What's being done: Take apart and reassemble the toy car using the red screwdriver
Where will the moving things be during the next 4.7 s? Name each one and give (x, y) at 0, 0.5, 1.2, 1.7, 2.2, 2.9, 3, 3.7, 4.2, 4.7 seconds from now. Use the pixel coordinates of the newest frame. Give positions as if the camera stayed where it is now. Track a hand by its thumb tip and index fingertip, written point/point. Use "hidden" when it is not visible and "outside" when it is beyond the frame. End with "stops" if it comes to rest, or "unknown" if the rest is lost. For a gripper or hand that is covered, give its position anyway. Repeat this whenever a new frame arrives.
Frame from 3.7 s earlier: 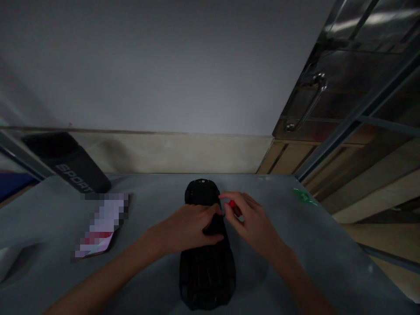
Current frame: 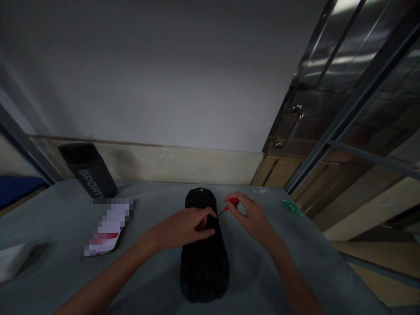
red screwdriver: (229, 205) (191, 209) (186, 209) (187, 210) (185, 210) (185, 214) (186, 214) stops
left hand: (213, 231)/(216, 220) (182, 211)/(191, 196) (189, 219)/(194, 203) stops
right hand: (229, 203)/(225, 204) (186, 214)/(190, 214) (184, 212)/(182, 212) (183, 211)/(180, 211) (181, 211)/(179, 211) (184, 214)/(180, 213) (183, 212)/(182, 211) (183, 211)/(181, 210) (181, 212)/(179, 211) (183, 213)/(179, 214)

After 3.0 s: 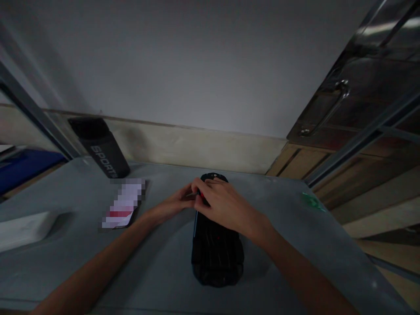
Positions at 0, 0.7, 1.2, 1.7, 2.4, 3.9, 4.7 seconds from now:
red screwdriver: (200, 198) (202, 195) (199, 197) (199, 195) (246, 204) (246, 209) hidden
black toy car chassis: (217, 231) (217, 231) (217, 231) (217, 231) (217, 231) (218, 226) (231, 227)
left hand: (199, 206)/(204, 191) (199, 205)/(202, 191) (198, 204)/(203, 193) (199, 204)/(204, 191) (199, 203)/(202, 182) stops
right hand: (196, 196)/(194, 194) (196, 195)/(193, 194) (194, 196)/(191, 195) (196, 197)/(191, 198) (243, 194)/(244, 197) (218, 170)/(211, 170) (231, 215)/(227, 192)

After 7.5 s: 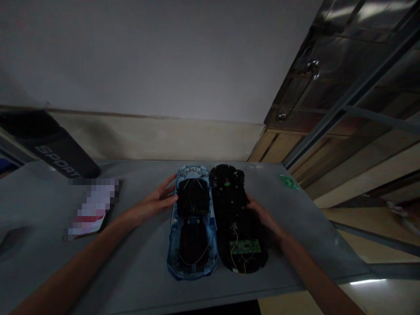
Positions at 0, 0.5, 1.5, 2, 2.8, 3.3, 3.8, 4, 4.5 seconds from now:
black toy car chassis: (235, 218) (235, 218) (235, 218) (235, 218) (235, 218) (235, 218) (235, 217) (235, 215) (249, 212)
right hand: (242, 205)/(231, 192) (242, 204)/(231, 192) (242, 206)/(231, 193) (242, 206)/(230, 192) (242, 206)/(230, 193) (242, 206)/(230, 195) (242, 206)/(231, 195) (242, 204)/(232, 194) (259, 203)/(246, 206)

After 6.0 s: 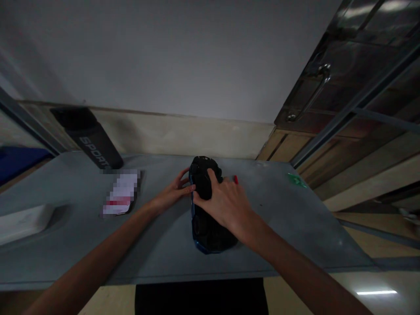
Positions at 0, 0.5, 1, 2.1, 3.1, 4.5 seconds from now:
left hand: (196, 186)/(193, 167) (195, 187)/(194, 168) (194, 186)/(194, 168) (189, 174)/(188, 165) (191, 176)/(189, 182) (176, 187)/(179, 186)
right hand: (194, 191)/(209, 173) (218, 186)/(210, 178) (234, 202)/(234, 202) (235, 203)/(233, 203) (223, 192)/(224, 193) (220, 193)/(226, 189)

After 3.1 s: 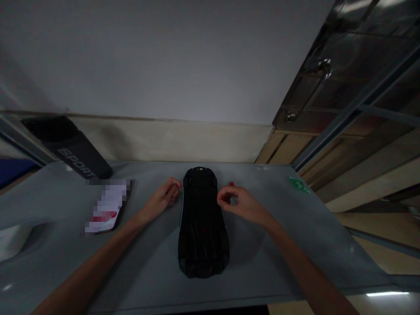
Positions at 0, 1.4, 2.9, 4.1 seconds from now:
left hand: (182, 186)/(180, 192) (167, 198)/(170, 197) (175, 193)/(178, 190) (179, 211)/(185, 201)
right hand: (217, 203)/(219, 204) (214, 204)/(220, 199) (262, 215)/(260, 219) (184, 205)/(186, 208)

